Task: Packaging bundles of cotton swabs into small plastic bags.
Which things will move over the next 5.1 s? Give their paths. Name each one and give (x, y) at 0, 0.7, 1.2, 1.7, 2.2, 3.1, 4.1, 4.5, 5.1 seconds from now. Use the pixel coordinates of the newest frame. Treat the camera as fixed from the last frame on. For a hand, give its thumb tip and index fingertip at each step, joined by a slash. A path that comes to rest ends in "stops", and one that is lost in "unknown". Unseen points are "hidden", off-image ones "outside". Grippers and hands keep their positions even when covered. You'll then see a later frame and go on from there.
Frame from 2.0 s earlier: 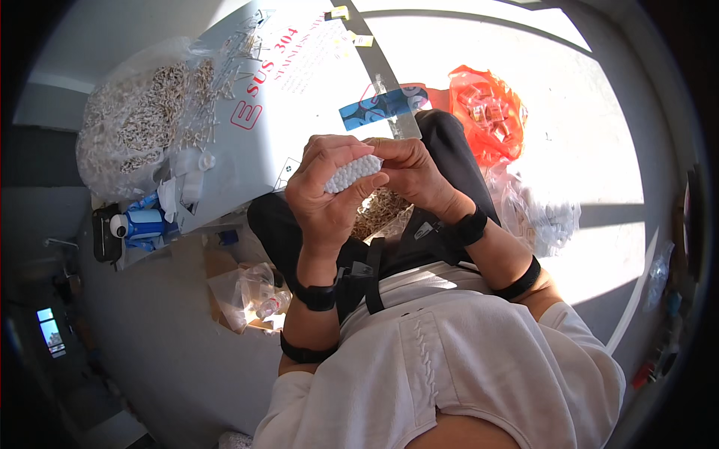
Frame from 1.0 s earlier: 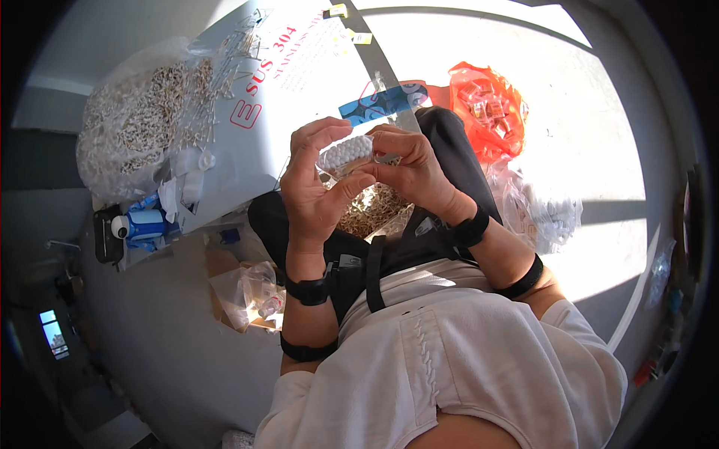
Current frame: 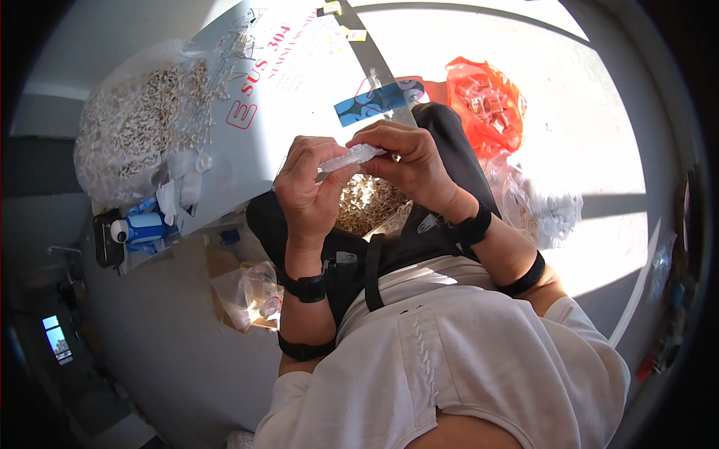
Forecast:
small plastic bag of cotton swabs: (351, 157) (355, 148) (352, 126) (355, 131) (358, 135) stops
left hand: (359, 165)/(345, 150) (359, 161)/(345, 144) (350, 133)/(340, 115) (346, 129)/(352, 124) (350, 128)/(354, 130) (347, 128)/(353, 127) stops
right hand: (360, 169)/(354, 146) (368, 160)/(362, 144) (360, 127)/(354, 117) (361, 123)/(359, 122) (357, 125)/(359, 126) (355, 125)/(359, 125) (360, 134)/(363, 130) (355, 134)/(357, 132) (356, 132)/(356, 133)

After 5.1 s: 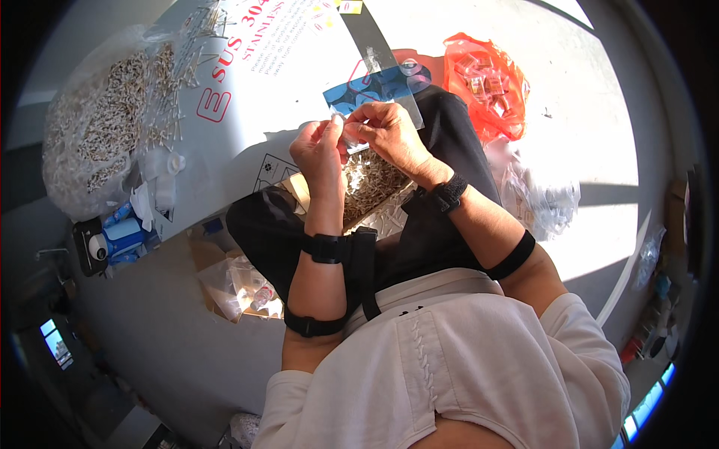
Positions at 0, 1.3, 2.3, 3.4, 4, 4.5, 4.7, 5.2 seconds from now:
small plastic bag of cotton swabs: (349, 135) (342, 132) (343, 129) (339, 136) (327, 146) (317, 150) stops
left hand: (335, 118)/(340, 123) (332, 120)/(337, 124) (317, 131)/(319, 135) (318, 139)/(318, 125) (300, 141)/(299, 136) (295, 145)/(296, 137) (290, 146)/(292, 136) (298, 147)/(291, 135)
right hand: (349, 127)/(349, 127) (336, 114)/(349, 124) (338, 96)/(351, 114) (333, 153)/(328, 113) (333, 165)/(321, 130) (342, 155)/(321, 138) (342, 159)/(321, 140) (348, 154)/(326, 137)

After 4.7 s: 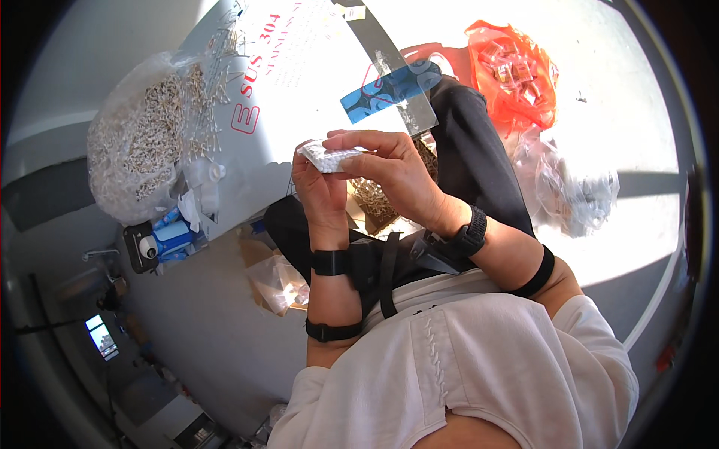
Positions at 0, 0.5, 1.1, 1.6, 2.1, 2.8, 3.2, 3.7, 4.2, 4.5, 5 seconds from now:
small plastic bag of cotton swabs: (330, 157) (331, 156) (371, 140) (421, 151) (448, 142) (442, 141) (375, 142) (325, 163) (309, 171) stops
left hand: (309, 153)/(311, 144) (317, 154)/(311, 144) (324, 145)/(310, 138) (372, 153)/(361, 158) (389, 150)/(394, 136) (385, 152)/(390, 138) (321, 150)/(314, 138) (298, 162)/(294, 148) (289, 163)/(289, 159) (281, 166)/(288, 159) (277, 164)/(283, 159)
right hand: (346, 164)/(327, 149) (351, 159)/(331, 146) (415, 130)/(372, 127) (471, 120)/(444, 123) (466, 122)/(446, 125) (462, 124)/(438, 120) (434, 113)/(386, 118) (359, 161)/(334, 151) (339, 171)/(320, 167) (333, 181)/(317, 167) (327, 196)/(309, 166)

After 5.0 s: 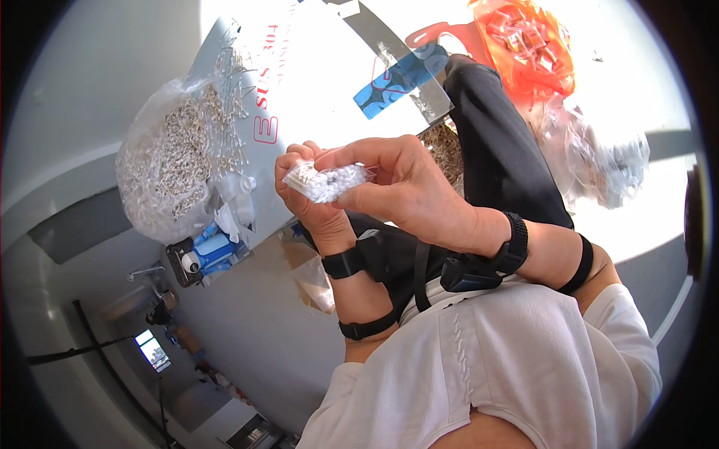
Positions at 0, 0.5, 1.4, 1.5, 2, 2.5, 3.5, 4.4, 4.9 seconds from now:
small plastic bag of cotton swabs: (324, 181) (320, 180) (375, 127) (378, 126) (385, 124) (387, 129) (360, 130) (358, 128) (367, 108)
single cotton swab: hidden hidden (310, 146) (309, 146) (291, 162) (290, 182) (296, 151) (310, 139) (307, 136)
left hand: (294, 173)/(302, 166) (292, 177)/(301, 166) (284, 159)/(284, 158) (278, 162)/(279, 161) (281, 169)/(278, 168) (280, 180)/(284, 177) (300, 159)/(300, 157) (312, 148)/(320, 135) (305, 146)/(310, 137)
right hand: (342, 200)/(322, 173) (347, 176)/(328, 177) (406, 114)/(379, 116) (408, 112)/(380, 115) (414, 113)/(378, 117) (416, 112)/(381, 120) (368, 151)/(355, 118) (358, 145)/(353, 119) (398, 97)/(381, 100)

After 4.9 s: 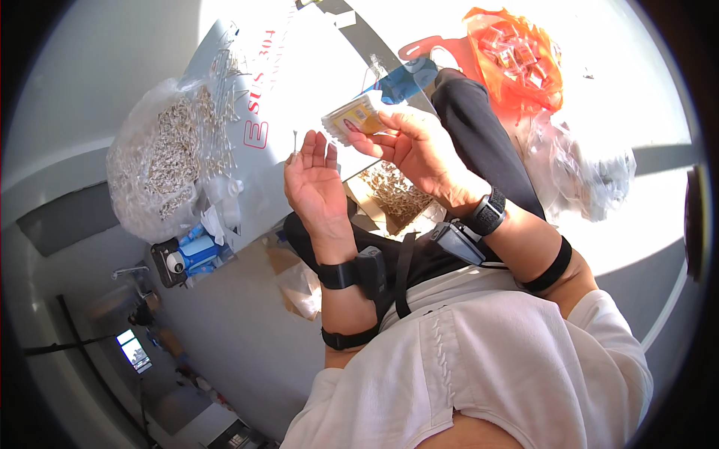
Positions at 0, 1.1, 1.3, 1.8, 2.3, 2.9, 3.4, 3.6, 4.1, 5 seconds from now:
small plastic bag of cotton swabs: (355, 119) (398, 107) (398, 107) (387, 109) (361, 118) (341, 137) (344, 133) (341, 130) (329, 140) (364, 148)
single cotton swab: (295, 144) (337, 156) hidden hidden hidden hidden hidden hidden hidden hidden
left hand: (293, 154)/(299, 145) (322, 153)/(324, 152) (331, 145)/(329, 142) (379, 139)/(360, 118) (303, 150)/(342, 117) (298, 146)/(323, 116) (321, 141)/(337, 124) (320, 147)/(335, 125) (323, 143)/(341, 130) (337, 141)/(349, 132)
right hand: (385, 110)/(368, 112) (431, 95)/(414, 105) (431, 96)/(413, 106) (425, 96)/(401, 105) (364, 135)/(363, 112) (353, 153)/(345, 119) (347, 151)/(345, 123) (340, 153)/(343, 132) (340, 165)/(330, 115) (368, 118)/(360, 117)

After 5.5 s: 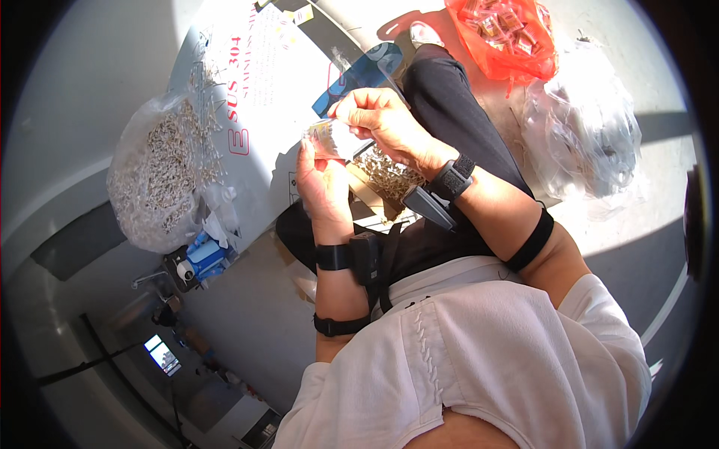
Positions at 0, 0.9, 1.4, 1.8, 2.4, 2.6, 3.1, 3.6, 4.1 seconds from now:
small plastic bag of cotton swabs: (333, 140) (353, 122) (367, 114) (406, 109) (406, 112) stops
single cotton swab: hidden hidden hidden hidden (318, 136) (310, 138) (311, 155) (319, 166) (293, 163)
left hand: (299, 141)/(311, 125) (360, 137)/(338, 118) (377, 140)/(368, 125) (354, 142)/(348, 139) (318, 144)/(315, 139) (314, 143)/(310, 138) (320, 152)/(310, 150) (328, 175)/(320, 169) (296, 169)/(298, 167)
right hand: (337, 115)/(338, 121) (372, 87)/(356, 103) (384, 82)/(362, 99) (403, 72)/(387, 93) (397, 79)/(385, 99) stops

